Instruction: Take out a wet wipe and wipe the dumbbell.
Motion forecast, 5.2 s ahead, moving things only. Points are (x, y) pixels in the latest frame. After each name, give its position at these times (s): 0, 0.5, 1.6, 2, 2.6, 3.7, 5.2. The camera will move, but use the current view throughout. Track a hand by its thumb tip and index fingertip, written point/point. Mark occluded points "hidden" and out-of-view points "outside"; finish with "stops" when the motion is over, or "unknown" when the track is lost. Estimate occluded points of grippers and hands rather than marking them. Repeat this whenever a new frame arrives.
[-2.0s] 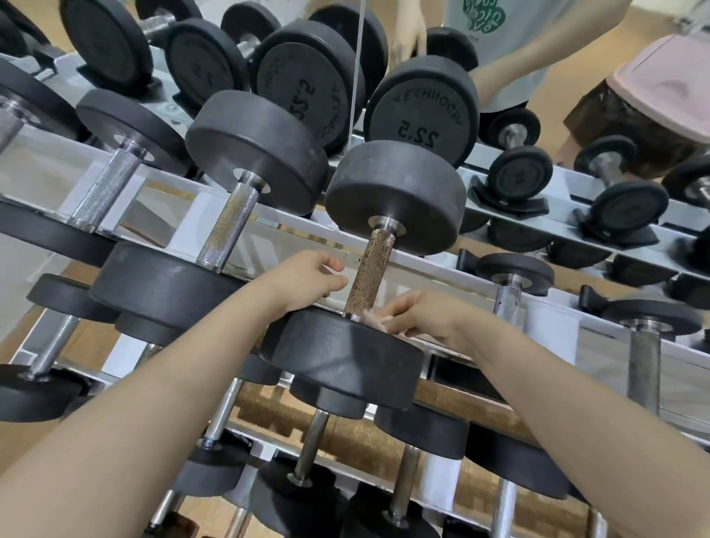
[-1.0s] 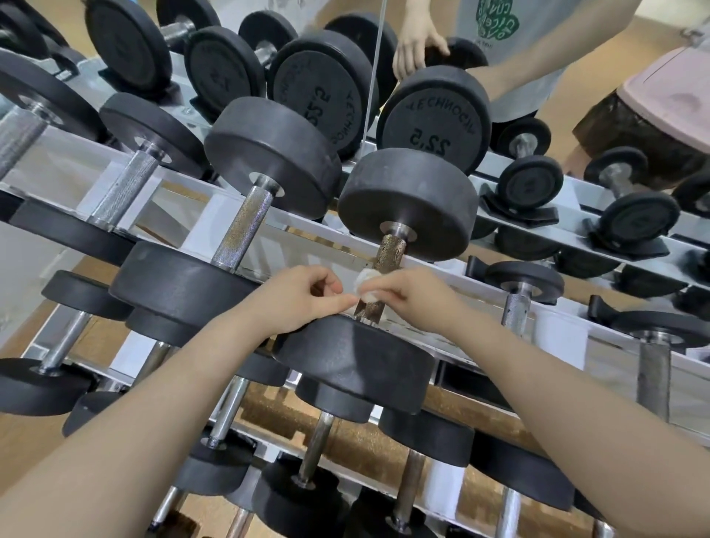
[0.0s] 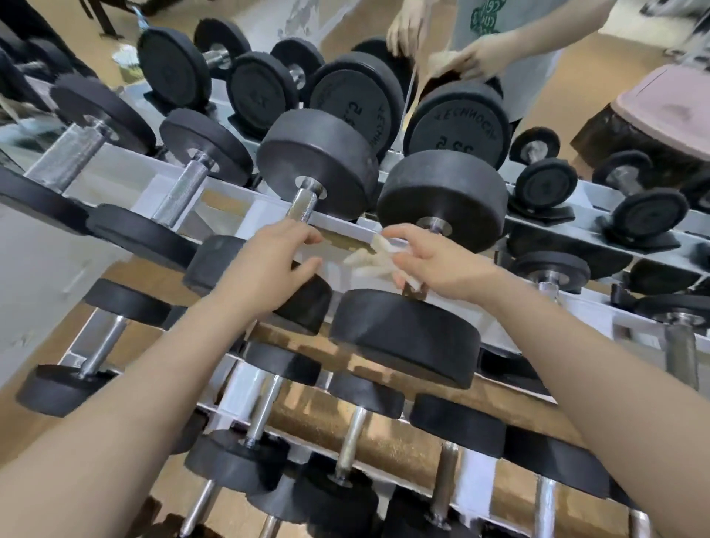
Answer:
stained white wet wipe: (373, 260) (305, 212) (294, 193) (277, 232) (279, 204) (317, 208) (273, 234)
left hand: (318, 253)/(316, 236) (275, 268)/(247, 243) (271, 265)/(243, 246) (272, 264)/(241, 242) stops
right hand: (390, 252)/(374, 237) (313, 204)/(312, 195) (305, 192)/(301, 189) (291, 222)/(281, 224) (296, 230)/(285, 231) (333, 215)/(329, 204) (285, 234)/(267, 236)

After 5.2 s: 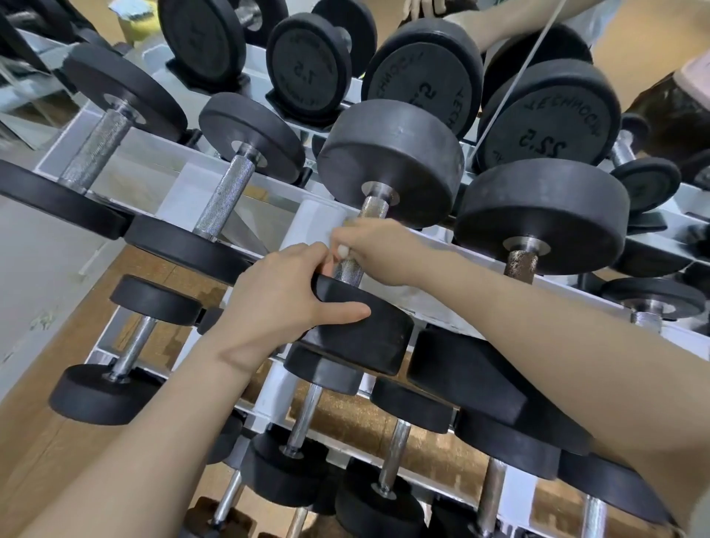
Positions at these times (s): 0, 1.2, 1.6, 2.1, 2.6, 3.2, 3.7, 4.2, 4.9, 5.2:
stained white wet wipe: (343, 252) (362, 196) (379, 247) (380, 249) (372, 271) (253, 313) outside outside hidden hidden
left hand: (366, 305)/(322, 279) (367, 304)/(324, 279) (369, 305)/(325, 280) (369, 306)/(325, 275) (351, 310)/(292, 250) (131, 427)/(147, 407) outside outside unknown
right hand: (357, 252)/(336, 254) (386, 197)/(389, 211) (381, 249)/(381, 244) (388, 250)/(379, 241) (366, 274)/(363, 271) (268, 333)/(268, 331) outside outside unknown

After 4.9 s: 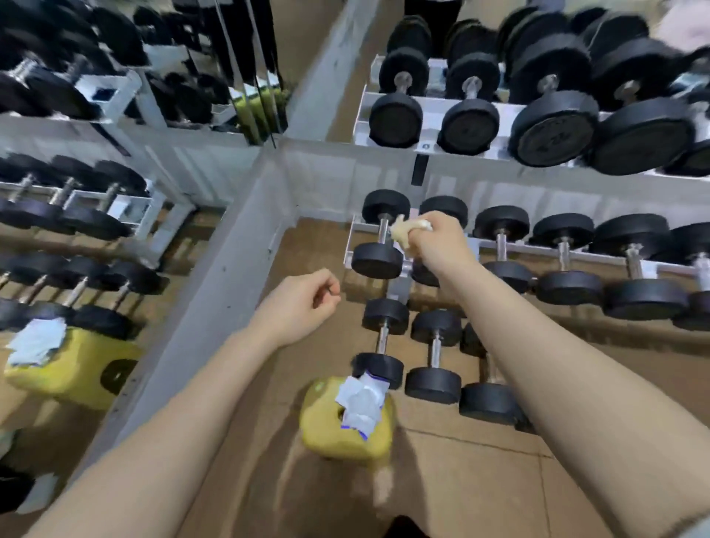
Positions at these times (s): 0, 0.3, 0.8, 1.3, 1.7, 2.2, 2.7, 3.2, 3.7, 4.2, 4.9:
stained white wet wipe: (407, 231) (392, 219) (328, 160) (346, 123) (397, 79) (449, 59) (474, 58) (473, 67) (493, 95) (483, 92) (483, 100)
left hand: (337, 297)/(338, 297) (334, 248)/(338, 246) (322, 169)/(324, 156) (333, 119)/(333, 113) (391, 73)/(388, 71) (449, 56)/(455, 47) (475, 52)/(473, 51) (473, 63)/(475, 63) (468, 61)/(479, 48) (464, 65)/(473, 51) (463, 69)/(478, 59)
right hand: (418, 235)/(408, 237) (396, 217)/(397, 207) (323, 159)/(335, 154) (365, 118)/(359, 123) (409, 83)/(406, 73) (456, 56)/(456, 45) (484, 63)/(478, 52) (475, 62)/(474, 61) (493, 96)/(495, 96) (489, 92)/(483, 92) (488, 100)/(483, 103)

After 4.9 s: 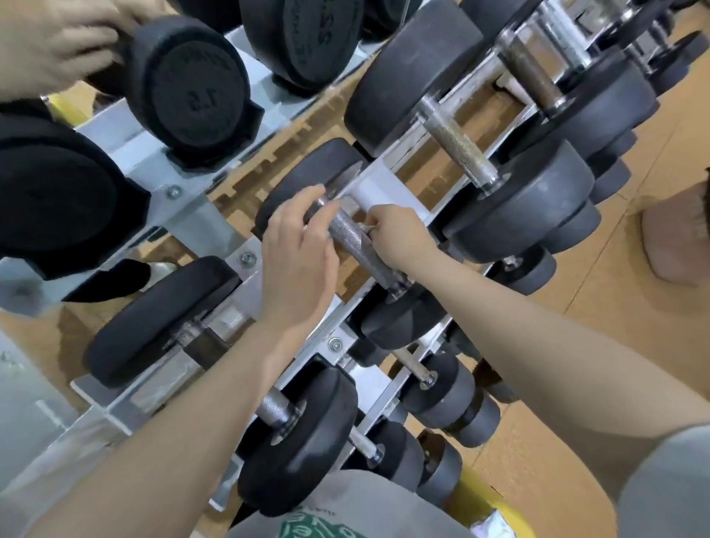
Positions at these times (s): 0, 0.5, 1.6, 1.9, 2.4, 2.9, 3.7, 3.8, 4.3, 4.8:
stained white wet wipe: (364, 227) (345, 207) (348, 210) (391, 255) (341, 196) (398, 260) (354, 267) (333, 237) (337, 229) (341, 221)
left hand: (317, 236)/(330, 197) (311, 261)/(320, 212) (326, 271)/(333, 253) (329, 270)/(335, 244) (328, 269)/(331, 236) (329, 274)/(335, 244) (309, 280)/(320, 251) stops
right hand: (379, 226)/(368, 230) (358, 209)/(353, 210) (359, 206)/(350, 204) (405, 247)/(387, 250) (351, 193)/(348, 194) (414, 257)/(409, 264) (380, 271)/(370, 273) (379, 275)/(358, 268) (384, 287)/(381, 294) (363, 256)/(346, 253)

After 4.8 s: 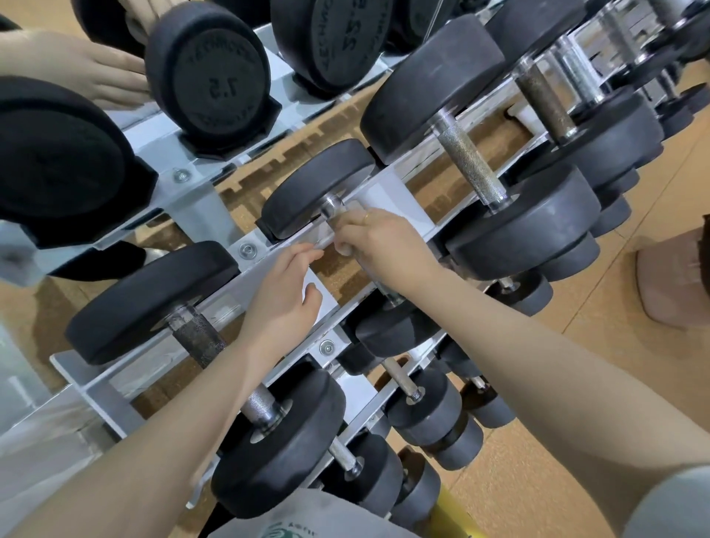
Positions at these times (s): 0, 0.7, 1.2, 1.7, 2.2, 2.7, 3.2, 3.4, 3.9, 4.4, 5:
stained white wet wipe: (346, 222) (362, 224) (359, 221) (391, 262) (392, 283) (365, 232) (339, 213) (328, 216) hidden hidden (284, 336)
left hand: (307, 279)/(320, 247) (322, 257)/(332, 213) (327, 255)/(331, 214) (330, 259)/(333, 214) (339, 281)/(345, 240) (315, 278)/(322, 244) (301, 259)/(319, 232) (305, 259)/(325, 237) (321, 276)/(334, 253) (310, 288)/(329, 263) (193, 371)/(211, 362)
right hand: (364, 260)/(348, 254) (365, 239)/(363, 234) (372, 240)/(357, 246) (414, 262)/(414, 267) (403, 286)/(419, 282) (377, 223)/(377, 238) (349, 232)/(340, 225) (360, 255)/(336, 246) (392, 298)/(379, 289) (376, 281)/(370, 285) (280, 329)/(278, 324)

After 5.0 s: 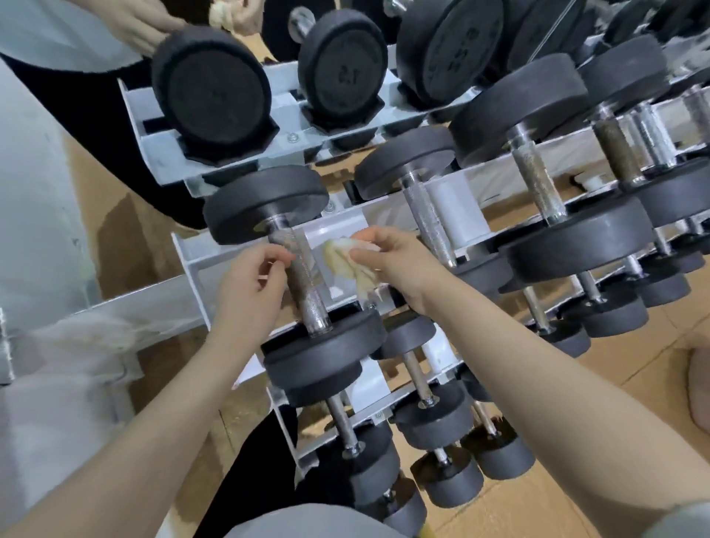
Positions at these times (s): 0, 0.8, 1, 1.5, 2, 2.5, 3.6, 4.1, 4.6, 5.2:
stained white wet wipe: (349, 261) (309, 249) (302, 221) (316, 264) (267, 244) (249, 248) (299, 256) (307, 244) (299, 243) (333, 311)
left hand: (278, 261)/(296, 255) (275, 249)/(269, 229) (276, 254)/(269, 240) (280, 265)/(276, 257) (255, 264)/(265, 256) (239, 265)/(249, 260) (254, 262)/(261, 252) (266, 247)/(274, 248) (262, 253)/(270, 244) (280, 265)/(280, 252)
right hand: (348, 256)/(349, 248) (308, 255)/(304, 264) (304, 233)/(294, 234) (314, 265)/(311, 272) (281, 281)/(277, 290) (293, 278)/(287, 283) (319, 240)/(300, 235) (310, 258)/(304, 256) (297, 238)/(297, 250) (335, 303)/(324, 311)

